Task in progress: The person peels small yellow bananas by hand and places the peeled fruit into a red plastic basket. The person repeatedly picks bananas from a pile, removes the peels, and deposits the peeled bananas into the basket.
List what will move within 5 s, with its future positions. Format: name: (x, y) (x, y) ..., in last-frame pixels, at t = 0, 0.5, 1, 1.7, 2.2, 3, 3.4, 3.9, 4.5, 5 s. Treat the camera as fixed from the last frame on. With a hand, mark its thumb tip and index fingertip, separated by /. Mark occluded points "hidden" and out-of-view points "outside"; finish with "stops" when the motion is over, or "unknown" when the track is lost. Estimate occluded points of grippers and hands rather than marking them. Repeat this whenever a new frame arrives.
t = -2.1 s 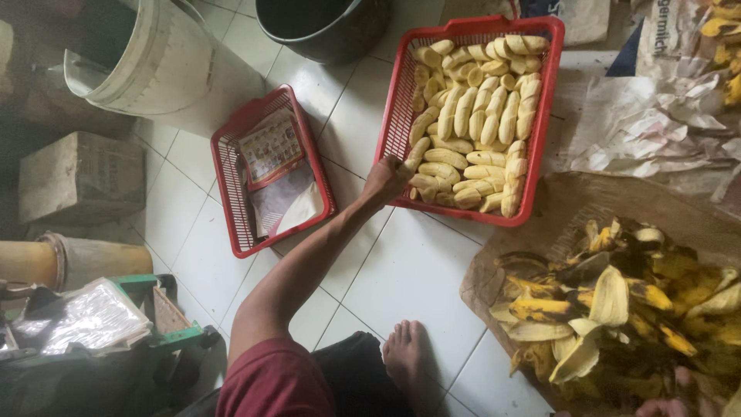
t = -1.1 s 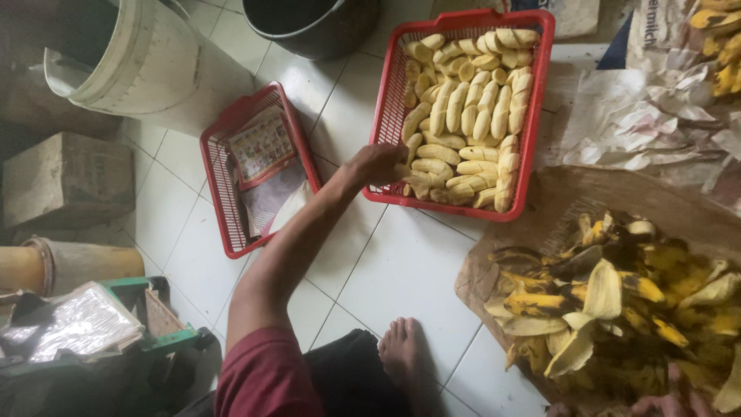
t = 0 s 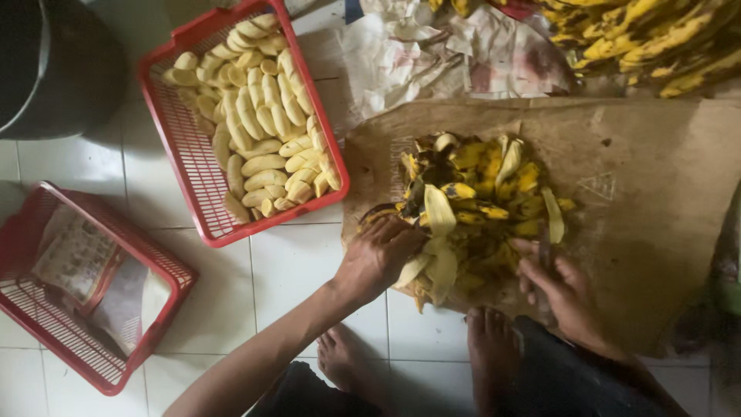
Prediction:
small knife: (544, 269) (526, 264) (539, 283) (532, 283) (501, 275) (502, 252) (509, 254) (496, 252) (504, 268) (524, 233)
short peeled banana piece: hidden (434, 243) (246, 210) hidden hidden hidden hidden hidden hidden hidden
small banana: hidden hidden hidden hidden (468, 200) (476, 210) (467, 222) (469, 232) (468, 250) (449, 262)
left hand: (415, 251)/(423, 236) (426, 256)/(424, 230) (240, 208)/(245, 193) (489, 219)/(509, 204) (465, 241)/(476, 213) (486, 233)/(495, 208) (462, 232)/(459, 212) (471, 237)/(466, 211) (478, 272)/(463, 220) (450, 285)/(444, 248)
right hand: (529, 263)/(519, 244) (513, 276)/(502, 261) (525, 266)/(517, 251) (550, 247)/(526, 237) (505, 259)/(501, 238) (506, 246)/(514, 222) (522, 231)/(505, 238) (496, 265)/(485, 227) (507, 266)/(485, 256) (518, 206)/(503, 208)

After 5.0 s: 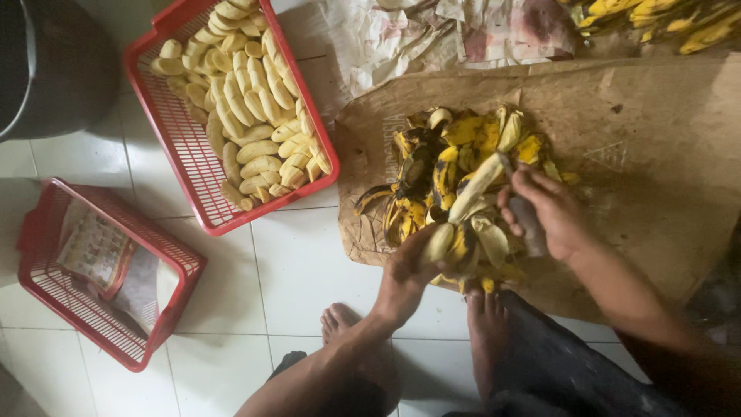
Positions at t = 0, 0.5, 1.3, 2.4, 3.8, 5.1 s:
small knife: (521, 208) (500, 234) (492, 234) (493, 244) (508, 237) (528, 217)
small banana: (443, 243) (444, 238) (452, 195) (469, 196) (177, 162) hidden
left hand: (445, 266)/(439, 229) (438, 252)/(431, 213) (448, 195)/(463, 171) (466, 189)/(478, 183) (160, 153)/(148, 146) (510, 177)/(514, 141)
right hand: (514, 181)/(500, 183) (486, 225)/(473, 231) (496, 232)/(486, 196) (487, 243)/(488, 199) (497, 241)/(502, 206) (537, 190)/(534, 171)

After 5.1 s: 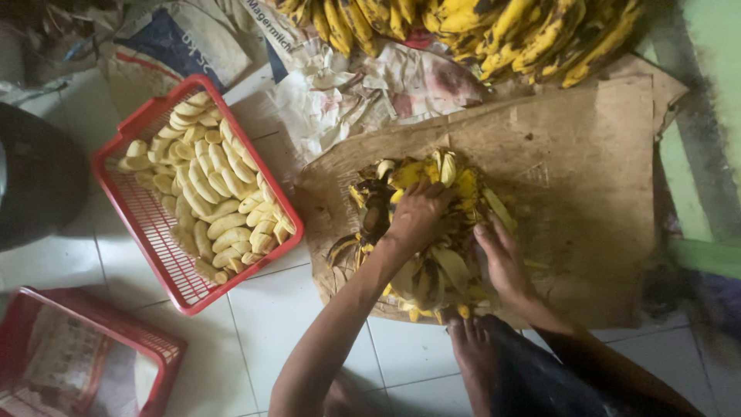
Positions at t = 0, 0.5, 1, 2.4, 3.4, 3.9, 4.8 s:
small knife: (482, 255) (462, 255) (483, 247) (459, 252) (442, 267) (443, 274) (456, 281)
small banana: (423, 199) (434, 230) (435, 238) (412, 265) (406, 235) (419, 242) (424, 247)
left hand: (458, 222)/(454, 191) (438, 244)/(435, 215) (440, 249)/(429, 225) (410, 287)/(397, 263) (403, 245)/(409, 221) (417, 248)/(423, 229) (420, 256)/(418, 223)
right hand: (482, 230)/(478, 213) (465, 238)/(457, 240) (483, 249)/(470, 217) (437, 241)/(442, 260) (435, 265)/(435, 232) (440, 265)/(433, 235) (451, 265)/(450, 229)

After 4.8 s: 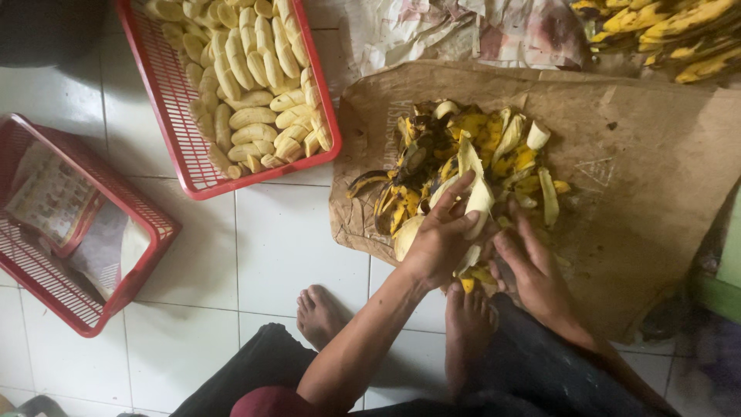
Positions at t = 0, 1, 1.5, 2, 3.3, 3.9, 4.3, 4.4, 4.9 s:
small knife: (500, 253) (553, 180) (564, 156) hidden (542, 220) (566, 232) (536, 224) (525, 221) (547, 256)
small banana: (477, 207) (435, 183) (449, 203) (474, 227) (160, 62) hidden hidden hidden hidden
cut banana tip: (537, 136) (537, 136) (534, 147) (495, 222) (155, 51) hidden hidden hidden hidden
small banana: hidden hidden hidden hidden hidden (451, 151) (509, 176) (525, 178) (527, 210)
left hand: (472, 216)/(476, 180) (441, 194)/(439, 167) (458, 214)/(456, 189) (483, 244)/(484, 209) (174, 64)/(187, 41) (466, 168)/(469, 152) (506, 195)/(510, 164) (515, 200)/(523, 167) (527, 226)/(535, 201)
right hand: (504, 235)/(508, 196) (530, 180)/(542, 176) (535, 165)/(550, 167) (504, 224)/(501, 207) (513, 203)/(517, 183) (570, 208)/(560, 183) (546, 230)/(538, 191) (537, 234)/(535, 193) (552, 237)/(535, 223)

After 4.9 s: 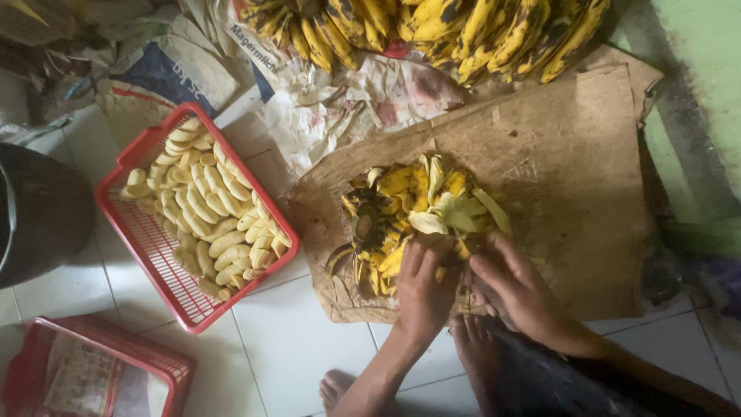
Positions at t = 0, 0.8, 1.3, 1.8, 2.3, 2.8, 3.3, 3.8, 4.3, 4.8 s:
small knife: (482, 279) (467, 248) (501, 257) (514, 247) (506, 246) (507, 243) (509, 246) (507, 239) (426, 283) (445, 289)
small banana: (448, 246) (430, 232) (423, 235) (419, 241) (418, 255) (387, 240) (345, 225) (386, 239) (379, 248) (388, 249)
left hand: (457, 258)/(448, 237) (436, 241)/(437, 216) (432, 248)/(427, 214) (426, 256)/(429, 228) (407, 269)/(421, 234) (388, 246)/(387, 227) (320, 228)/(325, 208) (387, 242)/(378, 221) (386, 248)/(374, 240) (388, 246)/(383, 231)
right hand: (475, 262)/(464, 253) (476, 261)/(457, 224) (496, 233)/(479, 239) (514, 219)/(504, 233) (501, 216)/(499, 223) (505, 214)/(500, 223) (504, 218)/(494, 230) (507, 211)/(498, 214) (425, 293)/(413, 256) (446, 272)/(432, 295)

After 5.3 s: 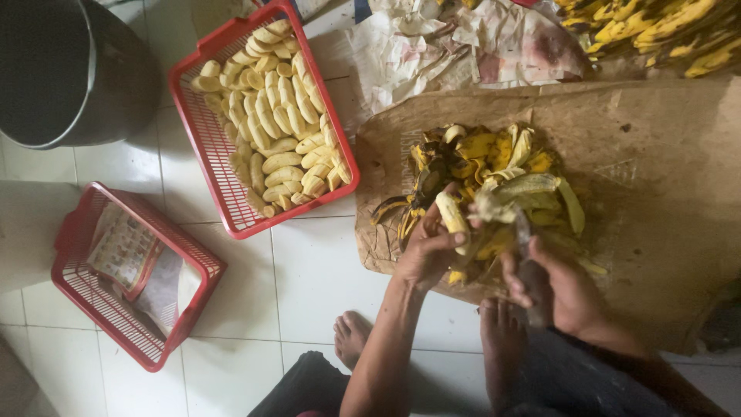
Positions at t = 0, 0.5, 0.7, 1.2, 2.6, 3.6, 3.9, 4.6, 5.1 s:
small knife: (529, 263) (555, 256) (521, 263) (504, 257) (499, 270) (521, 268) (514, 268) (559, 258) (658, 248)
small banana: (453, 220) (458, 212) (469, 214) (482, 211) (478, 225) (291, 172) (308, 176) hidden hidden
left hand: (463, 238)/(455, 184) (449, 207)/(465, 185) (462, 214)/(473, 188) (478, 223)/(487, 199) (467, 210)/(488, 209) (295, 174)/(303, 163) (295, 183)/(301, 172) (283, 177)/(283, 162) (545, 259)/(550, 203)
right hand: (541, 239)/(516, 240) (564, 233)/(536, 210) (525, 243)/(517, 210) (501, 250)/(511, 210) (495, 271)/(488, 235) (520, 258)/(513, 226) (507, 250)/(502, 223) (557, 234)/(546, 211) (683, 220)/(646, 199)

